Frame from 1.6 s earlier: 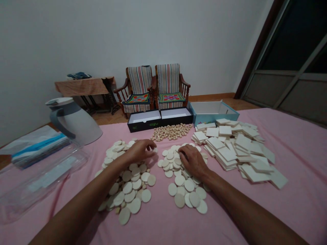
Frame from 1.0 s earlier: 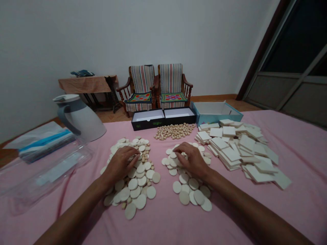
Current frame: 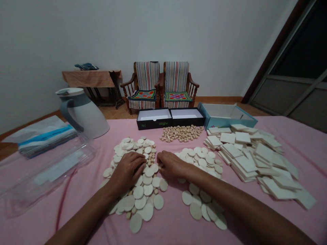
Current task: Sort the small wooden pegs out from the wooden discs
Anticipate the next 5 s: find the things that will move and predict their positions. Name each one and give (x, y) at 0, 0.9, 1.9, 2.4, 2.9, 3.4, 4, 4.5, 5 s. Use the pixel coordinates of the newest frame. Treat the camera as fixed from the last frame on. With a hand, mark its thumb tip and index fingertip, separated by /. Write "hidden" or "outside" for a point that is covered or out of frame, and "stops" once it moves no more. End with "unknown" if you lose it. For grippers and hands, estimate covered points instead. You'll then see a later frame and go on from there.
handful of wooden discs: (159, 165) (153, 149) (149, 150) (162, 154) (196, 154) hidden hidden hidden hidden
few wooden discs: hidden hidden hidden (164, 167) (164, 167) (163, 164) (167, 167) (174, 170) (175, 170)
left hand: (146, 164)/(148, 163) (146, 164)/(149, 163) (144, 164)/(147, 164) (144, 165)/(146, 165) (144, 165)/(146, 164) (144, 165)/(146, 164) (146, 164)/(148, 162) (161, 161)/(159, 165) (156, 159)/(159, 161)
right hand: (162, 168)/(159, 164) (157, 149)/(153, 149) (148, 145)/(145, 144) (165, 155)/(159, 155) (194, 158)/(189, 160) (165, 175)/(156, 161) (170, 179)/(164, 165) (171, 176)/(172, 166) (173, 177)/(176, 167)

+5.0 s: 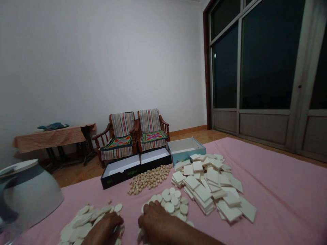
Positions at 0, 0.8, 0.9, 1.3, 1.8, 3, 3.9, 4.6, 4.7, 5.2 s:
round wooden disc: hidden hidden (118, 228) (144, 222) (142, 237) stops
few wooden discs: (141, 233) (165, 194) hidden hidden hidden hidden hidden hidden hidden hidden
small wooden pegs: hidden hidden hidden hidden hidden hidden (120, 232) (109, 207) (114, 202) (125, 218)
left hand: (119, 225)/(124, 227) (118, 231)/(123, 233) (118, 231)/(121, 232) (129, 212)/(134, 208) (120, 215)/(123, 206) (132, 203)/(132, 202) (103, 233)/(107, 230) (102, 237)/(106, 234) stops
right hand: outside/(144, 228) (165, 199)/(162, 200) (168, 198)/(163, 198) (165, 195)/(162, 195) (161, 196)/(158, 200) (159, 200)/(157, 203) (127, 233)/(122, 232) (115, 207)/(110, 209) (118, 204)/(114, 205) (130, 216)/(126, 219)

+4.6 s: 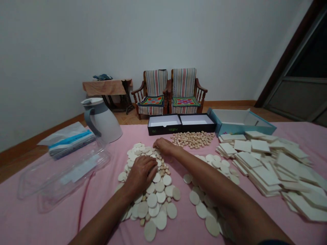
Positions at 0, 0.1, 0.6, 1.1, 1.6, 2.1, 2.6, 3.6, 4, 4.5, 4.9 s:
small wooden pegs: (155, 148) (158, 146) (170, 160) (166, 166) (175, 144) hidden hidden hidden hidden hidden hidden
small wooden pegs: hidden hidden hidden hidden (163, 167) (163, 163) (164, 157) (163, 167) (171, 145) hidden hidden
right hand: (160, 149)/(156, 149) (162, 148)/(159, 148) (174, 160)/(170, 161) (171, 166)/(166, 166) (178, 149)/(172, 145) (166, 163)/(162, 161) (169, 157)/(163, 157) (166, 169)/(163, 168) (172, 154)/(167, 151) (166, 166)/(160, 163) (173, 154)/(166, 153)

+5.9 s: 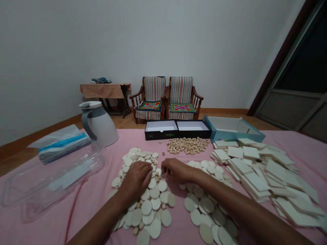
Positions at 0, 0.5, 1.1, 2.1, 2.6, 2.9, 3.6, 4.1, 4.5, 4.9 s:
left hand: (151, 172)/(154, 170) (151, 172)/(154, 170) (152, 172)/(154, 170) (151, 172)/(154, 170) (151, 172)/(154, 171) (151, 172)/(154, 170) (151, 173)/(154, 170) (151, 173)/(154, 171) (153, 173)/(155, 170) (152, 157)/(153, 155)
right hand: (170, 174)/(164, 174) (172, 166)/(167, 163) (162, 173)/(160, 172) (159, 165)/(154, 164) (165, 155)/(159, 154) (156, 163)/(152, 163) (156, 161)/(152, 159) (162, 163)/(159, 162) (192, 170)/(188, 166) (206, 177)/(202, 178)

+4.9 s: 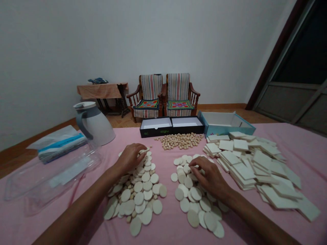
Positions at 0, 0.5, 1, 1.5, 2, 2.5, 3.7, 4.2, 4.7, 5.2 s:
left hand: (145, 153)/(147, 151) (155, 145)/(154, 142) (150, 148)/(150, 150) (155, 155)/(153, 157) (159, 163)/(160, 162) (153, 165)/(157, 162) (163, 173)/(165, 170) (163, 167)/(165, 167) (166, 171)/(164, 171) (168, 166)/(171, 164)
right hand: (193, 168)/(190, 170) (193, 173)/(191, 177) (193, 173)/(191, 177) (193, 174)/(191, 177) (193, 174)/(190, 175) (193, 175)/(190, 175) (197, 171)/(193, 172) stops

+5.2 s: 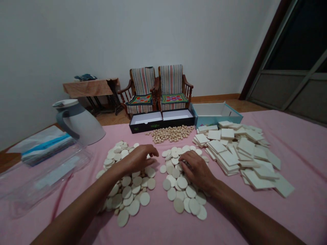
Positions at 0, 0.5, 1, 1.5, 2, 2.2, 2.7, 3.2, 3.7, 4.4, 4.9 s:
round wooden disc: (150, 171) (152, 172) (164, 155) hidden hidden hidden hidden hidden hidden hidden hidden
round wooden disc: hidden hidden hidden (149, 171) (163, 156) hidden hidden hidden hidden hidden hidden
round wooden disc: hidden (152, 183) (152, 183) (152, 183) (152, 183) (153, 179) (156, 170) hidden hidden hidden hidden
left hand: (155, 160)/(159, 158) (147, 176)/(153, 176) (163, 157)/(166, 148) (145, 174)/(150, 173) (161, 161)/(165, 155) (154, 185)/(159, 174) (156, 175)/(160, 167) (147, 159)/(148, 158) (147, 149)/(150, 147) (142, 160)/(145, 157) (161, 170)/(164, 155)

